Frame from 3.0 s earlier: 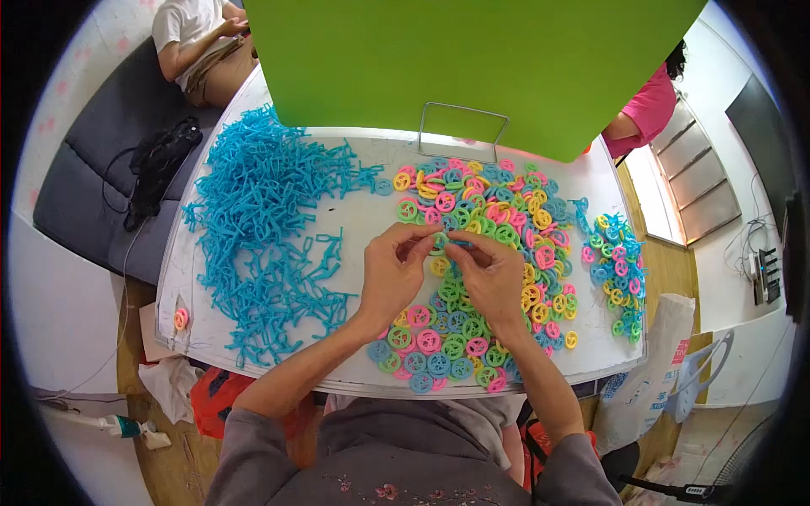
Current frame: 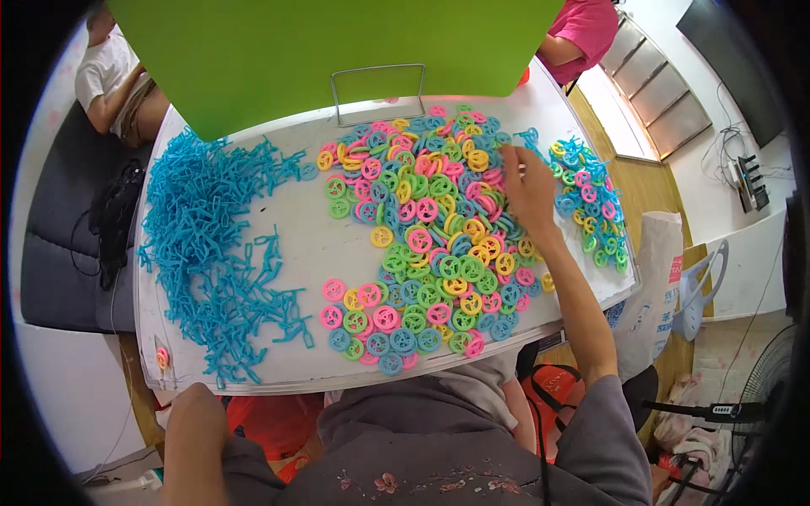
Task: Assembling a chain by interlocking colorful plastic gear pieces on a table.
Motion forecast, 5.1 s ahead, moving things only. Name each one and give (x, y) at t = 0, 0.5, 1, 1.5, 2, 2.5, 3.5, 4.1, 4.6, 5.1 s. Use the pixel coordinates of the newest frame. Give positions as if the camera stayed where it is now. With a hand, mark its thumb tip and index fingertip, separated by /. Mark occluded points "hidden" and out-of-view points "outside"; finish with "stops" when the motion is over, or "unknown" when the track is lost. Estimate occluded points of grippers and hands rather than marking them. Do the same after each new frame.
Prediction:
blue plastic toy bike frame: hidden hidden hidden hidden (323, 178) (390, 182) (392, 200) (392, 201) (387, 208) (383, 205)
green plastic wheel: (339, 209) (339, 209) (339, 209) (339, 209) (339, 209) (339, 209) (374, 208) (379, 212) (371, 218) (372, 216)
right hand: (497, 151)/(497, 145) (500, 117)/(497, 111) (486, 126)/(488, 117) (393, 176)/(383, 168) (385, 195)/(372, 165) (387, 200)/(387, 184) (381, 206)/(378, 203) (380, 206)/(376, 202) (374, 216)/(372, 213) (371, 210)/(366, 208)

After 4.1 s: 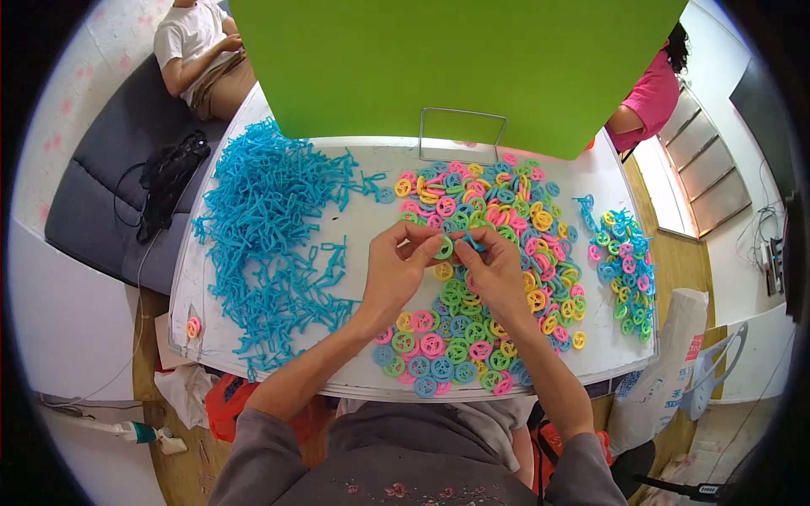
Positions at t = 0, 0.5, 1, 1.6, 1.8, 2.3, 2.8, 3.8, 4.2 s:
blue plastic toy bike frame: (468, 240) (463, 246) (461, 242) (458, 250) (456, 248) (452, 253) (445, 257) (456, 242) (458, 248)
green plastic wheel: (442, 247) (432, 250) (434, 249) (438, 243) (439, 240) (441, 237) (439, 245) (437, 240) (453, 261)
left hand: (436, 239)/(437, 236) (428, 238)/(434, 239) (427, 241)/(426, 240) (433, 236)/(432, 233) (432, 236)/(434, 231) (431, 236)/(439, 222) (425, 243)/(441, 232) (430, 233)/(443, 223) (426, 226)/(431, 211)
right hand: (458, 243)/(454, 238) (450, 251)/(448, 247) (451, 245)/(444, 242) (453, 254)/(456, 240) (451, 252)/(454, 239) (459, 246)/(458, 239) (451, 256)/(455, 257) (465, 245)/(460, 228) (468, 255)/(462, 231)

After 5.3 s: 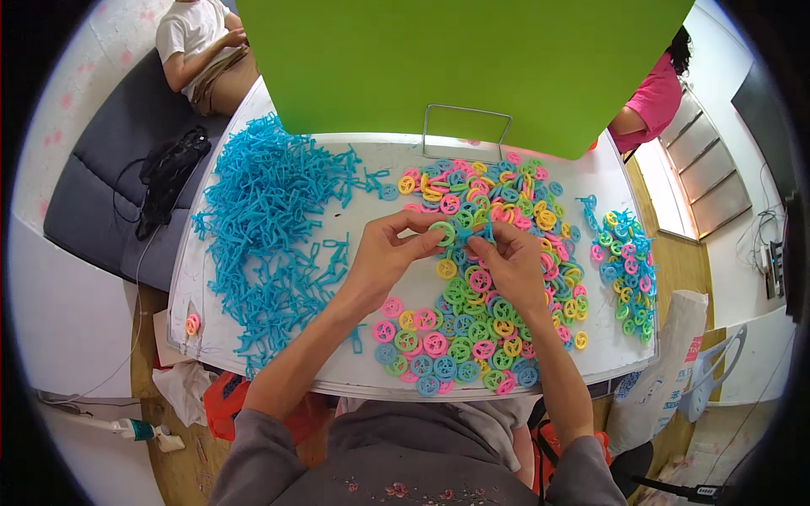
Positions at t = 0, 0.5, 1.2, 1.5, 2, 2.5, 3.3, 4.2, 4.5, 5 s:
blue plastic toy bike frame: (476, 234) (476, 236) (471, 235) (468, 236) (466, 236) (470, 235) (641, 307) (623, 315) stops
green plastic wheel: hidden hidden hidden (474, 260) hidden hidden hidden (627, 328) stops
green plastic wheel: (442, 234) (444, 236) (447, 239) (447, 238) (444, 240) (443, 238) hidden (610, 317) stops
blue plastic toy bike frame: hidden hidden hidden hidden hidden hidden (346, 172) (423, 232) (443, 241) (446, 246)
left hand: (440, 233)/(445, 223) (440, 235)/(445, 224) (434, 239)/(445, 225) (430, 240)/(440, 229) (429, 240)/(442, 226) (442, 245)/(445, 220) (347, 177)/(343, 160) (414, 221)/(416, 210) (436, 231)/(437, 217) (444, 233)/(442, 219)
right hand: (472, 242)/(469, 227) (473, 243)/(468, 238) (469, 240)/(464, 235) (470, 239)/(460, 242) (469, 241)/(467, 238) (476, 247)/(474, 237) (652, 306)/(648, 305) (472, 237)/(466, 214) (454, 240)/(450, 229) (452, 248)/(457, 220)

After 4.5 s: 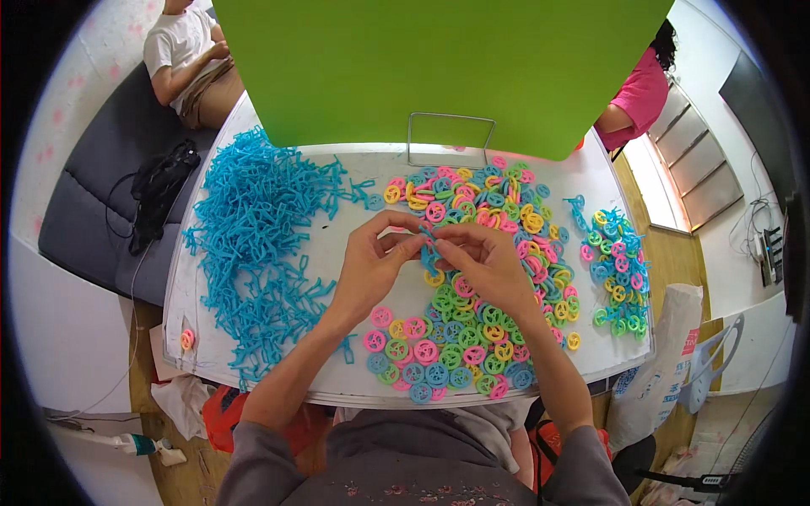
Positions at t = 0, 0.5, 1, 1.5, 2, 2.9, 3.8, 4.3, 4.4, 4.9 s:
blue plastic toy bike frame: (429, 249) (432, 254) (435, 261) (452, 226) (464, 224) (469, 240) (457, 241) (453, 240) (453, 240) (444, 253)
light blue plastic wheel: hidden hidden hidden hidden (413, 227) (435, 243) stops
left hand: (421, 239)/(422, 226) (429, 241)/(427, 227) (431, 246)/(426, 239) (419, 241)/(413, 227) (410, 228)/(412, 220) (428, 240)/(436, 236) (427, 238)/(434, 226) stops
right hand: (440, 248)/(436, 237) (438, 256)/(442, 228) (436, 258)/(435, 240) (463, 234)/(460, 221) (472, 229)/(466, 216) (452, 244)/(453, 240) (445, 249)/(446, 241) (445, 246)/(453, 253) (444, 246)/(453, 246) (451, 253)/(453, 234)

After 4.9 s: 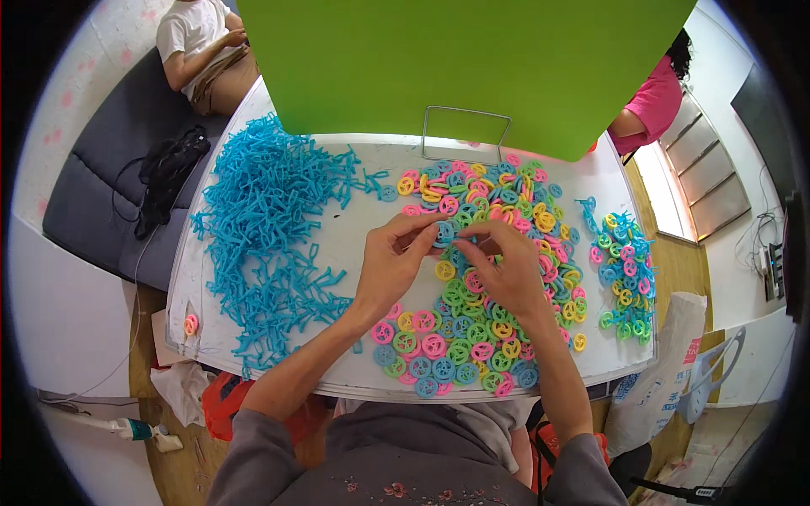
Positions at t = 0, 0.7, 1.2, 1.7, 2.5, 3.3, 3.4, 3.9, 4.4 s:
blue plastic toy bike frame: (456, 247) (445, 258) (441, 259) (444, 258) (444, 260) (453, 245) (451, 242) (448, 247) (443, 253)
right hand: (463, 247)/(466, 228) (455, 250)/(460, 240) (451, 248)/(461, 248) (458, 246)/(456, 242) (455, 251)/(457, 242) (456, 246)/(457, 234) (460, 248)/(459, 237) (456, 248)/(456, 240) (455, 249)/(457, 243)

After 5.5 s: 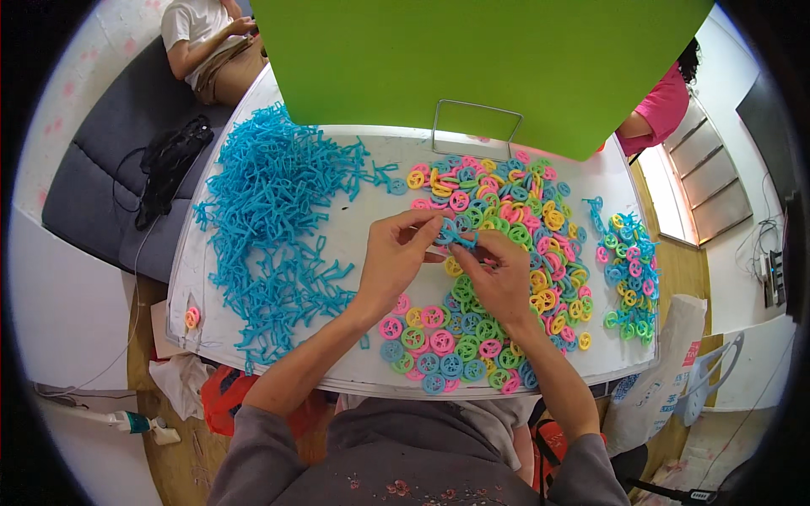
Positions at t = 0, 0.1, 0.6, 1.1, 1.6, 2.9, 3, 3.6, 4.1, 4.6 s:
blue plastic toy bike frame: (459, 239) (459, 239) (459, 244) (465, 220) (485, 228) (502, 204) (505, 211) (473, 234) (465, 242) (464, 238)
light blue plastic wheel: (445, 231) (445, 231) (446, 236) (445, 228) hidden (496, 226) (499, 229) (485, 243) (467, 260) (467, 260)
left hand: (439, 221)/(449, 215) (441, 221)/(451, 215) (441, 226)/(449, 223) (443, 225)/(449, 212) (454, 248)/(465, 239) (453, 248)/(453, 230) (453, 237)/(449, 219) (448, 225)/(453, 213) (439, 227)/(442, 218) (437, 227)/(440, 220)
right hand: (457, 250)/(460, 235) (456, 250)/(461, 236) (460, 252)/(465, 240) (479, 234)/(488, 203) (478, 233)/(473, 214) (512, 217)/(509, 206) (506, 222)/(505, 208) (494, 245)/(483, 230) (469, 247)/(467, 238) (469, 246)/(468, 238)

